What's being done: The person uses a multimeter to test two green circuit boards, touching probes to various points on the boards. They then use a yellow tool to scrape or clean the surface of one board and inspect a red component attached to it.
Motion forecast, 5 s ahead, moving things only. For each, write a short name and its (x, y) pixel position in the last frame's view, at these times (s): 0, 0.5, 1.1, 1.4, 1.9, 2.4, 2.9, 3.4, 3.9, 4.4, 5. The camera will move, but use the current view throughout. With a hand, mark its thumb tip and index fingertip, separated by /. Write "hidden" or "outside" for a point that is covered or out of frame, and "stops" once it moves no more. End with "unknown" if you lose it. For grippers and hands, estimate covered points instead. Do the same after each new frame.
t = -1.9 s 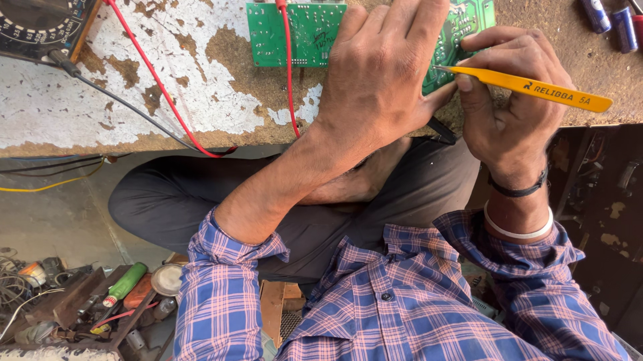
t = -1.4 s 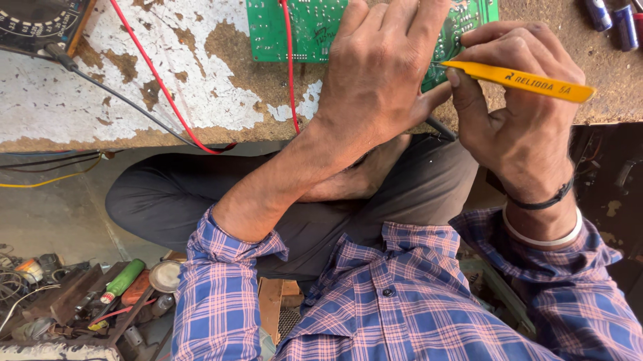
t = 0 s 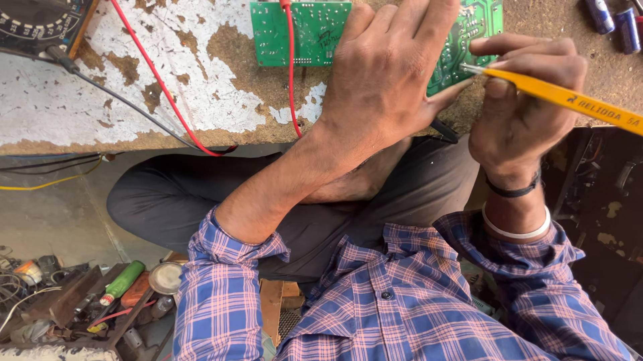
yellow tweezers: (565, 97) (627, 89) (573, 65) (575, 71) (530, 103) (502, 118) (475, 93) (471, 94) (484, 110) (467, 115) (461, 113)
green circuit board with red capacitor: (460, 38) (484, 23) outside outside (405, 6) (400, 9) (410, 16) (410, 20) (430, 24) (416, 38) (389, 40)
left hand: (468, 86)/outside (475, 91)/outside (237, 5)/outside (246, 5)/outside outside/(438, 3) outside/(432, 13) outside/(412, 10) (352, 6)/(418, 14) (386, 32)/outside (365, 38)/(456, 25) (359, 18)/(421, 46)
right hand: (502, 82)/(512, 56) (594, 91)/(594, 63) (549, 66)/(553, 42) (546, 65)/(555, 42) (497, 70)/(526, 51) (466, 95)/(477, 78) (435, 79)/(443, 66) (438, 84)/(443, 69) (442, 91)/(450, 76) (427, 106)/(435, 89) (401, 102)/(413, 84)

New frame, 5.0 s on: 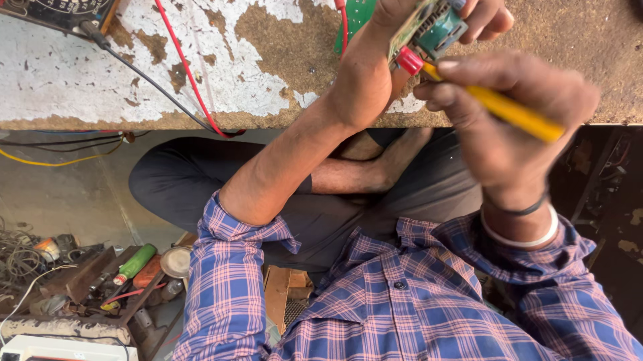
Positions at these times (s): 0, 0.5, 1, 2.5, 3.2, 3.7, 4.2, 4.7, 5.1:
yellow tweezers: (492, 101) (446, 128) (462, 162) (455, 111) (449, 112) (453, 125) (499, 115) (459, 107) (447, 107)
green circuit board with red capacitor: (424, 25) (409, 25) (414, 21) (407, 24) (407, 18) (418, 4) (410, 9) outside (381, 4)
left hand: (396, 1)/(455, 34) outside/(457, 21) outside/(452, 24) outside/(445, 23) outside/(449, 10) outside/(451, 23) outside/(445, 16) outside/(423, 6) outside/(432, 10)
right hand: (432, 88)/(444, 71) (409, 92)/(427, 84) (422, 127)/(432, 115) (410, 98)/(421, 84) (409, 90)/(420, 78) (414, 103)/(423, 90) (459, 105)/(468, 84) (427, 89)/(437, 78) (410, 89)/(422, 81)

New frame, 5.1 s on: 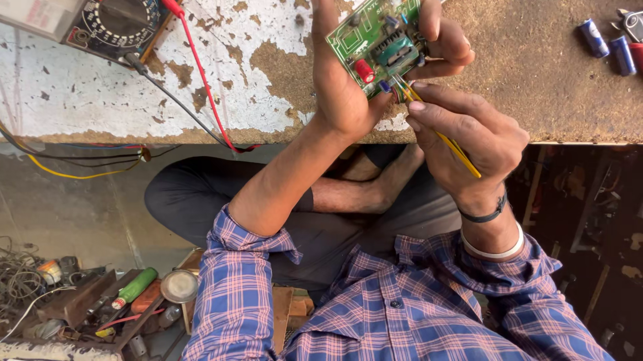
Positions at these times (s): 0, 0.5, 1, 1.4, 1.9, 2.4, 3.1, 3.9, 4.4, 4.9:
yellow tweezers: (438, 130) (446, 128) (457, 145) (457, 139) (457, 136) (462, 140) (499, 143) (491, 143) (478, 138) (459, 141)
green circuit board with red capacitor: (380, 42) (382, 47) (399, 47) (411, 56) (403, 57) (419, 60) (404, 58) (397, 59) (394, 51) (400, 57)
left hand: (312, 9)/(423, 48) (316, 13)/(427, 53) (323, 7)/(438, 60) (338, 8)/(437, 63) (327, 16)/(436, 54) (343, 19)/(442, 71) (326, 16)/(434, 57) (323, 13)/(449, 52) (315, 17)/(448, 50) (321, 22)/(452, 56)
right hand: (406, 114)/(416, 107) (411, 111)/(420, 105) (427, 119)/(429, 107) (429, 122)/(431, 104) (422, 121)/(431, 101) (428, 127)/(431, 103) (474, 126)/(470, 102) (460, 126)/(467, 110) (436, 122)/(449, 104) (425, 117)/(430, 109)

